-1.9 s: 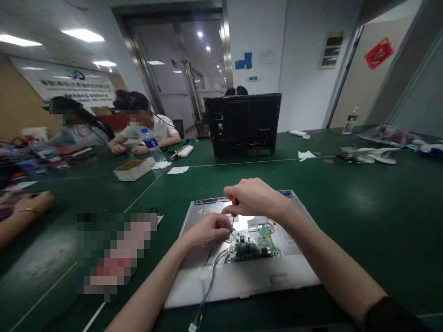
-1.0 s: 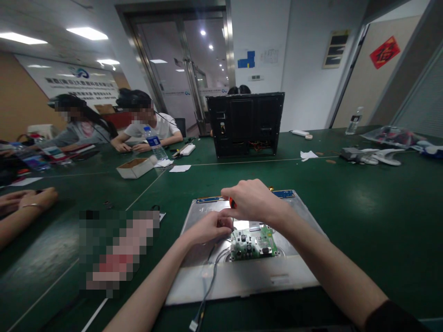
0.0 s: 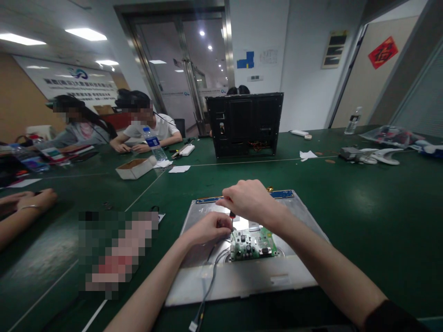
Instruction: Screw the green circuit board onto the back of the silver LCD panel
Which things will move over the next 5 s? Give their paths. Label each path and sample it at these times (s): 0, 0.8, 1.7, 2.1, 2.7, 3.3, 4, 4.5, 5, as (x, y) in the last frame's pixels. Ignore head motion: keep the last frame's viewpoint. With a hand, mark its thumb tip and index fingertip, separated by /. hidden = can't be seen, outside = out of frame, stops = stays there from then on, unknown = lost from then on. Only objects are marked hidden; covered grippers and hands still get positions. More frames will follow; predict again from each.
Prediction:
orange and black screwdriver: (232, 213) (229, 205) stops
right hand: (217, 200)/(230, 204) (226, 204)/(225, 201) (228, 207)/(223, 201) (220, 203)/(228, 202) (218, 207)/(227, 203) (218, 206)/(227, 206) (223, 206)/(225, 204) (216, 209)/(229, 208) (217, 210)/(228, 205)

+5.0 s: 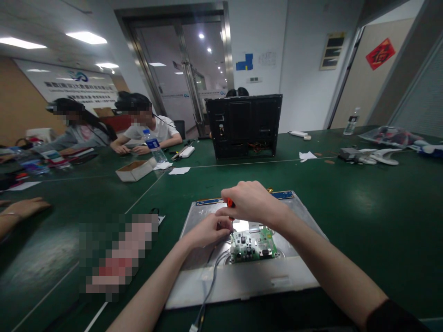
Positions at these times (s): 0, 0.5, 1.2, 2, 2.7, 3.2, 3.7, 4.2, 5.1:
orange and black screwdriver: (230, 206) (231, 206) (230, 206) (230, 207) (228, 208) (229, 206) (231, 207) (228, 206) (249, 216)
right hand: (218, 211)/(229, 206) (222, 212)/(226, 206) (226, 206)/(229, 206) (225, 211)/(221, 202) (225, 214)/(223, 204) (229, 207)/(228, 204) (223, 206)/(229, 204) (228, 208)/(222, 203) (246, 217)/(243, 201)

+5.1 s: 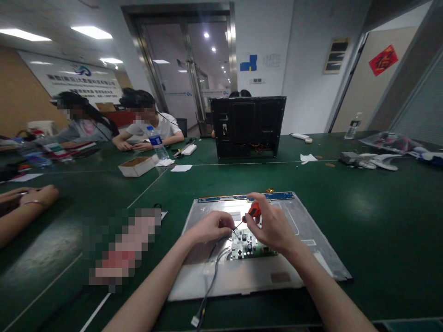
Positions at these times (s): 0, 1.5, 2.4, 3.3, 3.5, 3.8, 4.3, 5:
orange and black screwdriver: (251, 214) (235, 205) (239, 204) (241, 203) (240, 204) (236, 203) stops
right hand: (248, 215)/(246, 199) (235, 205)/(232, 190) (240, 206)/(234, 191) (239, 205)/(240, 188) (238, 207)/(238, 192) (237, 207)/(236, 187) (237, 205)/(238, 190) (237, 206)/(234, 186)

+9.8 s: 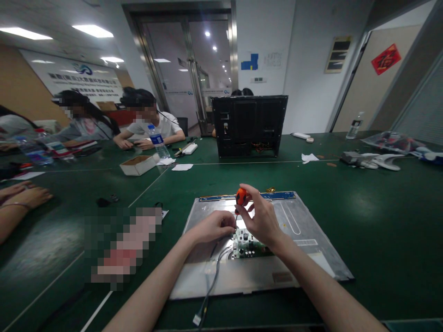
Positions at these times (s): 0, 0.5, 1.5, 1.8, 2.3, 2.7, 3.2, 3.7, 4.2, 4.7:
orange and black screwdriver: (239, 202) (239, 202) (244, 202) (252, 195) (265, 193) (264, 198) (253, 210) (250, 211) (252, 210) (255, 202)
left hand: (235, 232)/(234, 232) (235, 232)/(234, 232) (233, 232)/(234, 232) (229, 217)/(230, 218) (231, 220)/(233, 220) (228, 219)/(230, 222) (229, 251)/(232, 257) (232, 254)/(235, 258) (233, 256)/(236, 260) (234, 226)/(236, 230)
right hand: (240, 206)/(239, 187) (239, 207)/(238, 189) (239, 204)/(244, 187) (246, 197)/(255, 180) (258, 193)/(269, 177) (256, 200)/(267, 183) (247, 213)/(254, 194) (243, 215)/(251, 196) (246, 213)/(253, 195) (250, 205)/(258, 190)

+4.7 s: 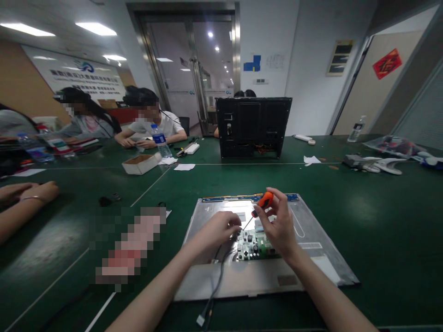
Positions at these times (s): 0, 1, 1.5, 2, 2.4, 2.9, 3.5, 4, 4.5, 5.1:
orange and black screwdriver: (262, 204) (252, 201) (250, 203) (247, 204) (247, 205) (247, 204) (250, 203) (252, 208) (248, 212) (247, 217)
left hand: (239, 227)/(240, 231) (237, 232)/(240, 234) (238, 231)/(240, 234) (238, 232)/(240, 234) (238, 232)/(241, 234) (238, 232)/(241, 235) (238, 231)/(239, 233) (236, 255)/(238, 261) stops
right hand: (257, 206)/(266, 191) (248, 203)/(254, 187) (246, 206)/(250, 189) (245, 210)/(247, 187) (242, 210)/(248, 188) (244, 210)/(248, 186) (246, 209)/(253, 186) (247, 213)/(251, 191) (243, 216)/(247, 194) (243, 221)/(246, 198)

